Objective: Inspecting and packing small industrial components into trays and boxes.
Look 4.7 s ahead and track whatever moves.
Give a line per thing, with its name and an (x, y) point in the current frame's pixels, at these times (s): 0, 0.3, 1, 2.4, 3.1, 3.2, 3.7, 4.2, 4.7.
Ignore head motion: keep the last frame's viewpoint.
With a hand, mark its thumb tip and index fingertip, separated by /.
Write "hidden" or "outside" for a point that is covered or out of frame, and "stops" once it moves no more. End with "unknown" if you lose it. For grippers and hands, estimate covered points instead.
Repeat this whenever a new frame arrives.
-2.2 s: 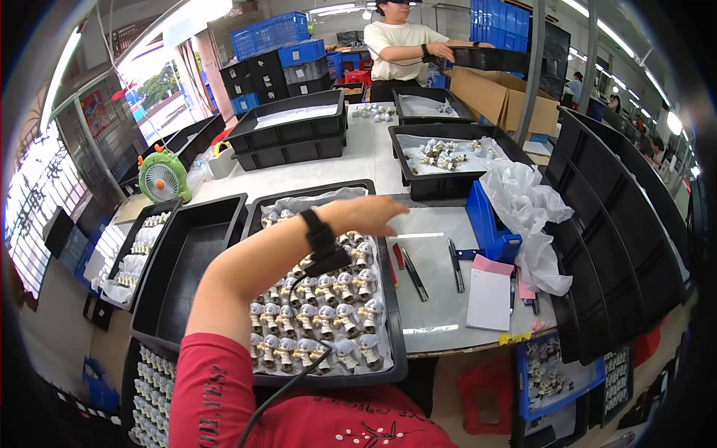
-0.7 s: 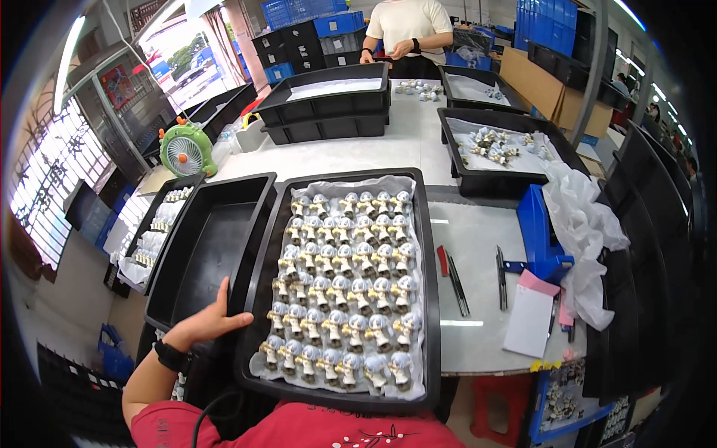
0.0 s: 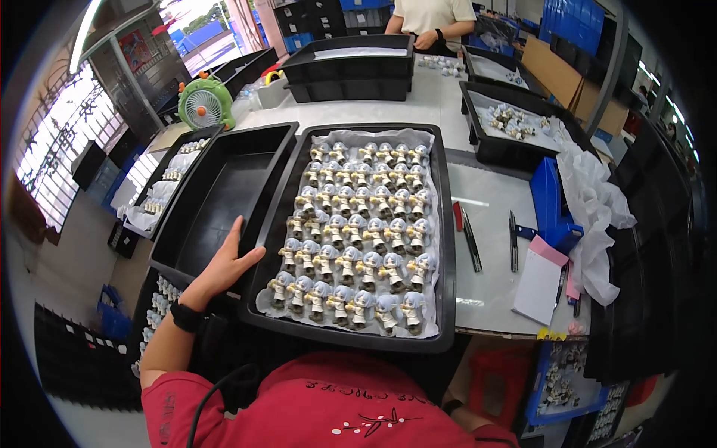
left hand: (261, 251)/(238, 217) (267, 253)/(245, 215) (264, 241)/(250, 214) (266, 273)/(254, 253) (256, 278)/(253, 248) (256, 278)/(253, 250) (263, 282)/(255, 239) (260, 285)/(254, 254) (259, 283)/(255, 248)
right hand: (451, 352)/(448, 353) (448, 332)/(447, 333) (455, 356)/(452, 359) (383, 195)/(384, 173) (523, 173)/(532, 159) (562, 195)/(575, 183) (526, 145)/(531, 142) (485, 144)/(493, 140) (514, 125)/(517, 128)

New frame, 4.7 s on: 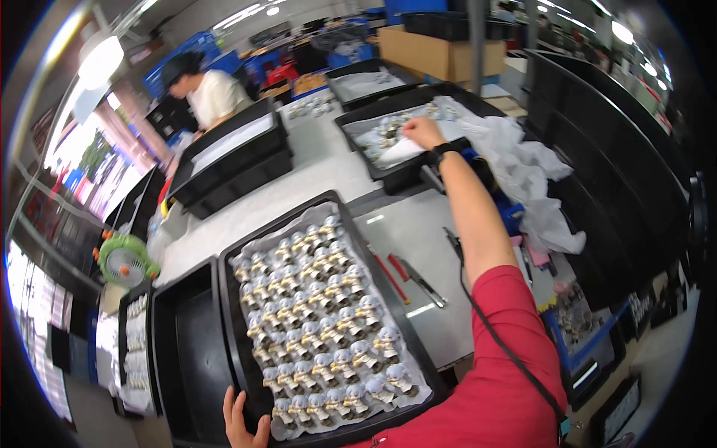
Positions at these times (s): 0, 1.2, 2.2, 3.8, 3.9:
right hand: (398, 134)/(402, 135) (402, 154)/(409, 146) (404, 149)/(407, 149) (399, 137)/(402, 137) (399, 136)/(402, 136)

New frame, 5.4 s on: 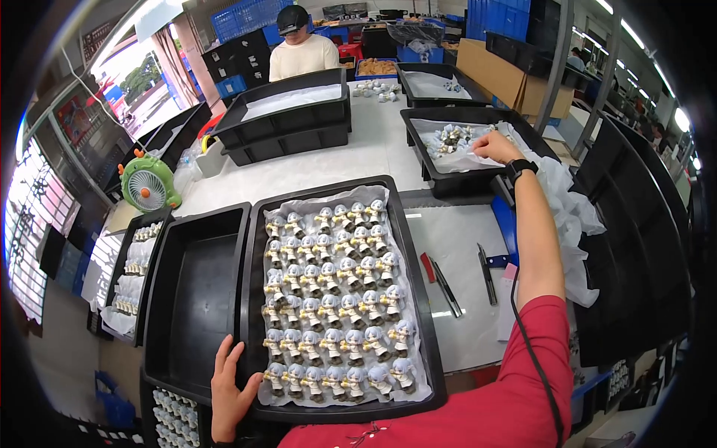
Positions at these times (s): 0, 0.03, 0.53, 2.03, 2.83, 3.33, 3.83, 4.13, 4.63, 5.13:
white tissue liner sheet: (462, 155) (461, 156) (462, 153) (500, 125) (246, 272) (178, 263) (199, 325) (224, 322) (225, 294) (221, 313)
left hand: (259, 377)/(241, 346) (259, 377)/(241, 346) (260, 376)/(241, 344) (262, 378)/(242, 345) (241, 226)/(249, 194) (110, 248)/(117, 233) (103, 324)/(86, 315) (215, 341)/(208, 295) (226, 314)/(204, 289) (215, 287)/(216, 276)
right hand: (477, 154)/(473, 152) (477, 154)/(473, 151) (476, 142)/(477, 136) (512, 42)/(513, 39) (188, 269)/(139, 221) (254, 247)/(255, 230) (211, 215)/(210, 205) (201, 223)/(189, 208) (251, 279)/(231, 255) (270, 315)/(254, 298)

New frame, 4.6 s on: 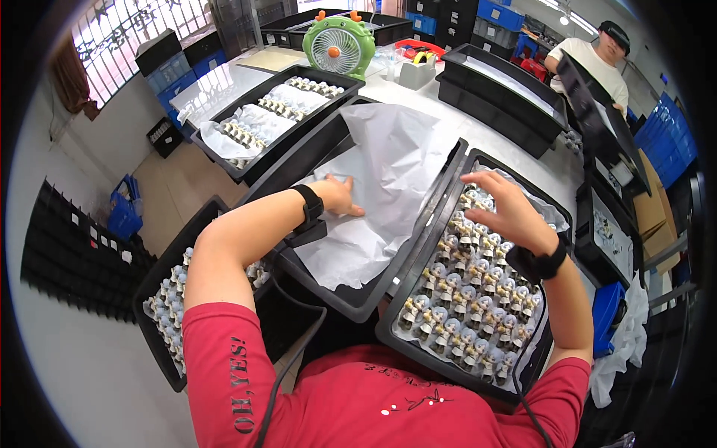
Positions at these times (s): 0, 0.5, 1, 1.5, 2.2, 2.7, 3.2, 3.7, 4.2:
white tissue liner sheet: (372, 196) (352, 208) (362, 201) (366, 203) (366, 198) (355, 207) stops
left hand: (362, 214)/(349, 176) (367, 182)/(373, 174) (392, 187)/(399, 167) (388, 218)/(400, 177) (375, 181)/(377, 157) (396, 164)/(379, 136) (396, 162)/(378, 137) (424, 180)/(419, 158) (414, 173)/(408, 149)
right hand: (471, 214)/(467, 180) (465, 255)/(460, 231) (466, 263)/(462, 243) (465, 269)/(460, 248) (467, 267)/(461, 247) (471, 263)/(466, 242) (470, 264)/(465, 245) (470, 264)/(465, 244) (475, 262)/(471, 243)

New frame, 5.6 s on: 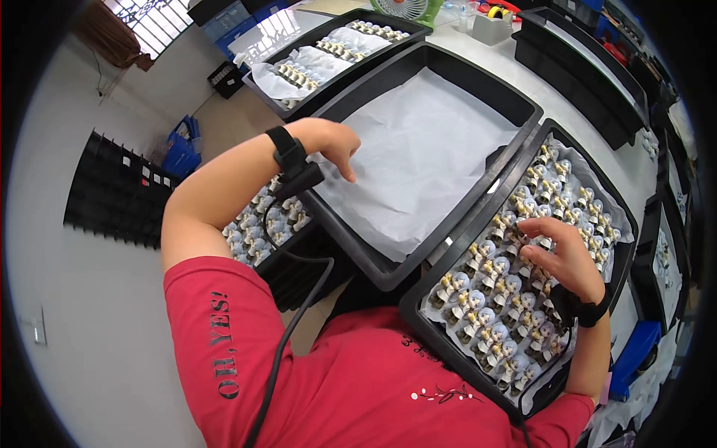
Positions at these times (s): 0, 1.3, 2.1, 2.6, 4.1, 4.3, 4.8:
white tissue liner sheet: (412, 159) (429, 156) (424, 152) stops
left hand: (348, 183)/(342, 157) (387, 253)/(405, 247) (377, 257)/(379, 242) (384, 244)/(396, 241) outside (516, 358)/(531, 356) (539, 261)/(543, 260)
right hand: (527, 252)/(525, 225) (531, 255)/(532, 233) (516, 248)/(517, 227) (517, 249)/(519, 226) (538, 218)/(537, 208) (546, 211)/(545, 203) (560, 177)/(572, 168)

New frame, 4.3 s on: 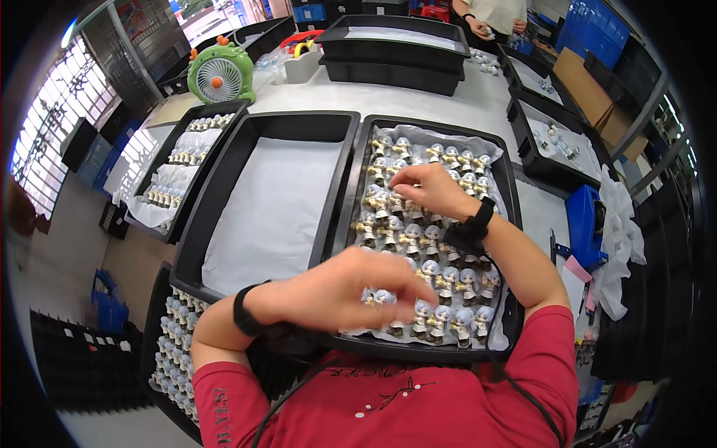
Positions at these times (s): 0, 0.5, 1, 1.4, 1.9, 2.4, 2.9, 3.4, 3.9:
small white and gold figurine: (402, 148) (404, 144) (413, 140) (395, 167) (406, 176) (384, 183) (384, 188) stops
left hand: (413, 316)/(430, 306) (402, 232)/(408, 228) (398, 216)/(405, 212) (371, 195)/(350, 163) (364, 193)/(356, 158) (382, 184)/(385, 155) (388, 196)/(384, 160) stops
right hand: (398, 188)/(395, 183) (403, 152)/(412, 137) (415, 145)/(424, 130) (393, 176)/(407, 158) (402, 187)/(414, 164) (389, 196)/(386, 159) (388, 226)/(386, 164) stops

